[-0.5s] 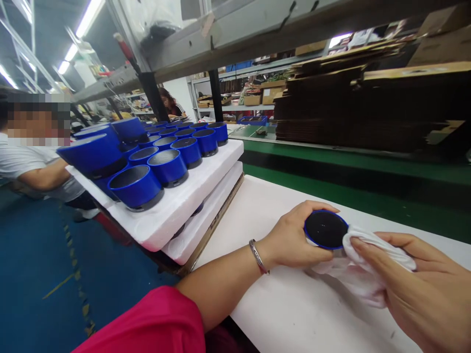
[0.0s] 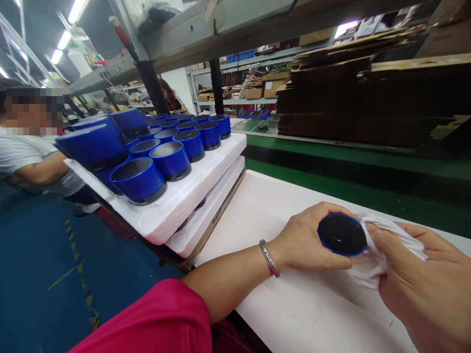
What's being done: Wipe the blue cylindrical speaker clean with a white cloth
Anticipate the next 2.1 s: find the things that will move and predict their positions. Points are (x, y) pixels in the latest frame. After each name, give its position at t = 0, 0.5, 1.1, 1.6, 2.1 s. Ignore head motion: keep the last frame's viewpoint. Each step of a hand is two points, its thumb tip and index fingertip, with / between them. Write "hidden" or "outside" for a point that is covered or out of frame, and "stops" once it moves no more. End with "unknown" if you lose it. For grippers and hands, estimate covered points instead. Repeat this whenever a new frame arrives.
blue cylindrical speaker: (342, 234) (328, 226) (327, 223) (329, 227) (339, 236)
white cloth: (379, 249) (371, 249) (363, 249) (362, 248) (385, 243)
left hand: (357, 258)/(352, 217) (354, 253)/(340, 213) (349, 251)/(334, 212) (349, 254)/(335, 217) (363, 270)/(347, 220)

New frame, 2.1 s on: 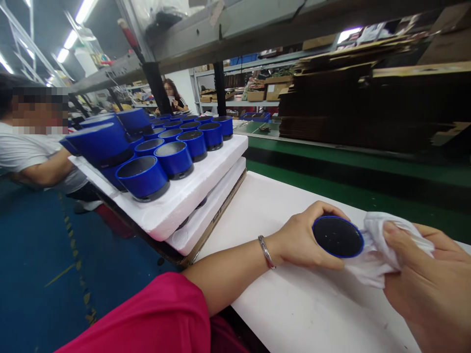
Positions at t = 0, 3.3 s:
blue cylindrical speaker: (338, 237) (322, 219)
white cloth: (383, 246) (366, 252)
left hand: (361, 271)/(346, 223) (344, 246)/(327, 202)
right hand: (378, 224)/(382, 222) (363, 229)/(366, 234)

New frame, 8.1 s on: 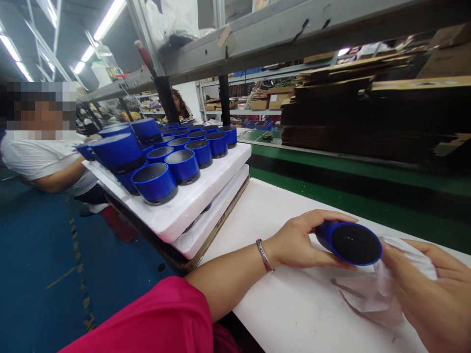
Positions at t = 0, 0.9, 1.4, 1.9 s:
blue cylindrical speaker: (350, 242) (346, 239) (339, 245) (326, 249)
white cloth: (383, 279) (374, 281) (355, 268) (342, 247)
left hand: (369, 282)/(356, 224) (365, 275)/(351, 219) (359, 279)/(357, 238) (349, 267)/(349, 245)
right hand: (376, 242)/(381, 243) (370, 245)/(373, 245) (346, 257)/(347, 253) (331, 246)/(337, 251)

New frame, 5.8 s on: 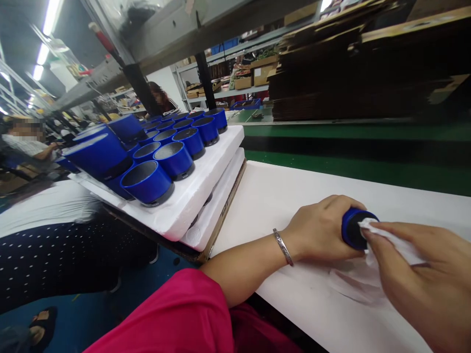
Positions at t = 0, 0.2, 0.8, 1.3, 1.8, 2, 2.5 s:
blue cylindrical speaker: (357, 227) (357, 230) (350, 224) (349, 225) (349, 231) (350, 226) (347, 230)
white cloth: (379, 251) (378, 252) (362, 247) (363, 245) (372, 235) (365, 243) (369, 231)
left hand: (367, 243)/(365, 215) (368, 248)/(364, 218) (360, 248)/(360, 225) (362, 250)/(357, 225) (356, 249)/(353, 224) (359, 250)/(357, 225) (359, 250)/(353, 223)
right hand: (366, 236)/(366, 229) (365, 236)/(365, 229) (364, 225)/(356, 220) (361, 226)/(352, 222) (362, 225)/(353, 222) (359, 225)/(349, 221) (358, 222)/(350, 221)

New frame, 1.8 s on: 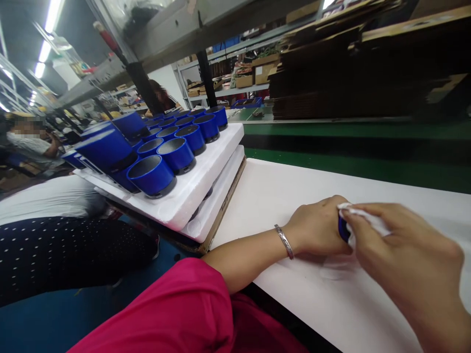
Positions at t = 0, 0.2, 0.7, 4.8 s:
blue cylindrical speaker: (344, 225) (345, 220) (342, 224) (344, 211)
white cloth: (364, 226) (357, 234) (361, 222) (371, 237)
left hand: (350, 241)/(348, 218) (353, 242)/(351, 219) (352, 242)/(348, 217) (357, 233)/(356, 201)
right hand: (354, 217)/(346, 215) (351, 216)/(343, 214) (351, 214)/(344, 214) (354, 227)/(353, 222)

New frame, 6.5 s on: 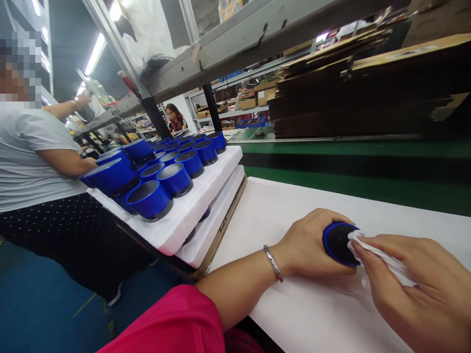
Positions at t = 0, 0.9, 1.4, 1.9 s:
white cloth: (379, 261) (367, 252) (355, 252) (401, 253)
left hand: (362, 270)/(352, 228) (367, 288)/(354, 244) (359, 281)/(353, 242) (371, 282)/(360, 234)
right hand: (362, 247)/(361, 244) (355, 248)/(343, 245) (348, 249)/(337, 246) (391, 226)/(395, 229)

